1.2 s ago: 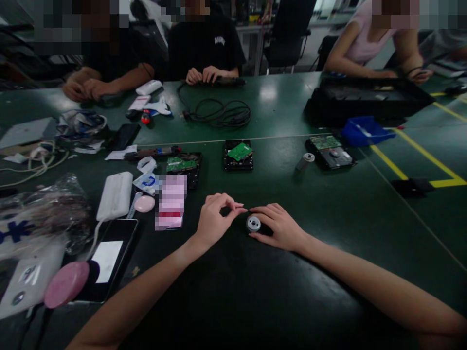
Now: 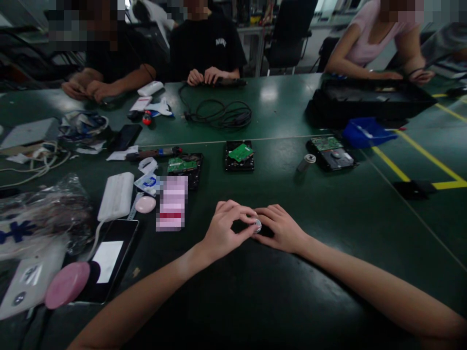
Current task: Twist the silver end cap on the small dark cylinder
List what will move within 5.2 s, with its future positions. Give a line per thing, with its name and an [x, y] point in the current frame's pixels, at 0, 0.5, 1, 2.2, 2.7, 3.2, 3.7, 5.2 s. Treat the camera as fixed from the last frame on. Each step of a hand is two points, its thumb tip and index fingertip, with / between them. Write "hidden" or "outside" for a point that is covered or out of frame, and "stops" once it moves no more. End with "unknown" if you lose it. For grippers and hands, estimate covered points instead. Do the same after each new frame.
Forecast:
left hand: [257, 226]/[255, 222] [237, 206]/[238, 204] [237, 208]/[238, 204] [245, 226]/[257, 216] [251, 228]/[256, 223] [233, 205]/[234, 201] [248, 214]/[248, 211] [227, 214]/[229, 203]

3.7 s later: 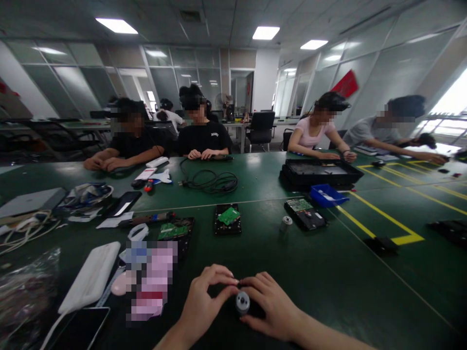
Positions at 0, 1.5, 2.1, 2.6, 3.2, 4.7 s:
left hand: [236, 286]/[235, 283] [215, 288]/[217, 273] [240, 301]/[239, 298] [241, 305]/[248, 284] [216, 287]/[212, 282] [245, 303]/[242, 291]

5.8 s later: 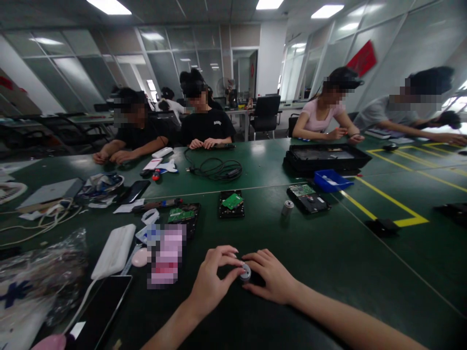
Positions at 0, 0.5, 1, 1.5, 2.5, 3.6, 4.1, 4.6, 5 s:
left hand: [239, 268]/[239, 262] [246, 274]/[247, 260] [223, 265]/[216, 260] [215, 264]/[207, 248] [229, 265]/[233, 262] [239, 268]/[242, 257] [219, 272]/[220, 255] [242, 269]/[248, 253] [240, 270]/[252, 256]

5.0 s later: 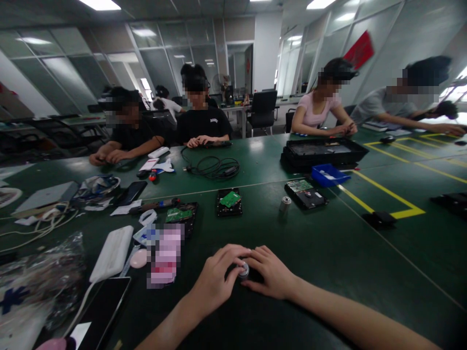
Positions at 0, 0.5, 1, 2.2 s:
left hand: [238, 268]/[249, 254] [245, 270]/[247, 254] [227, 260]/[227, 253] [218, 259]/[222, 254]

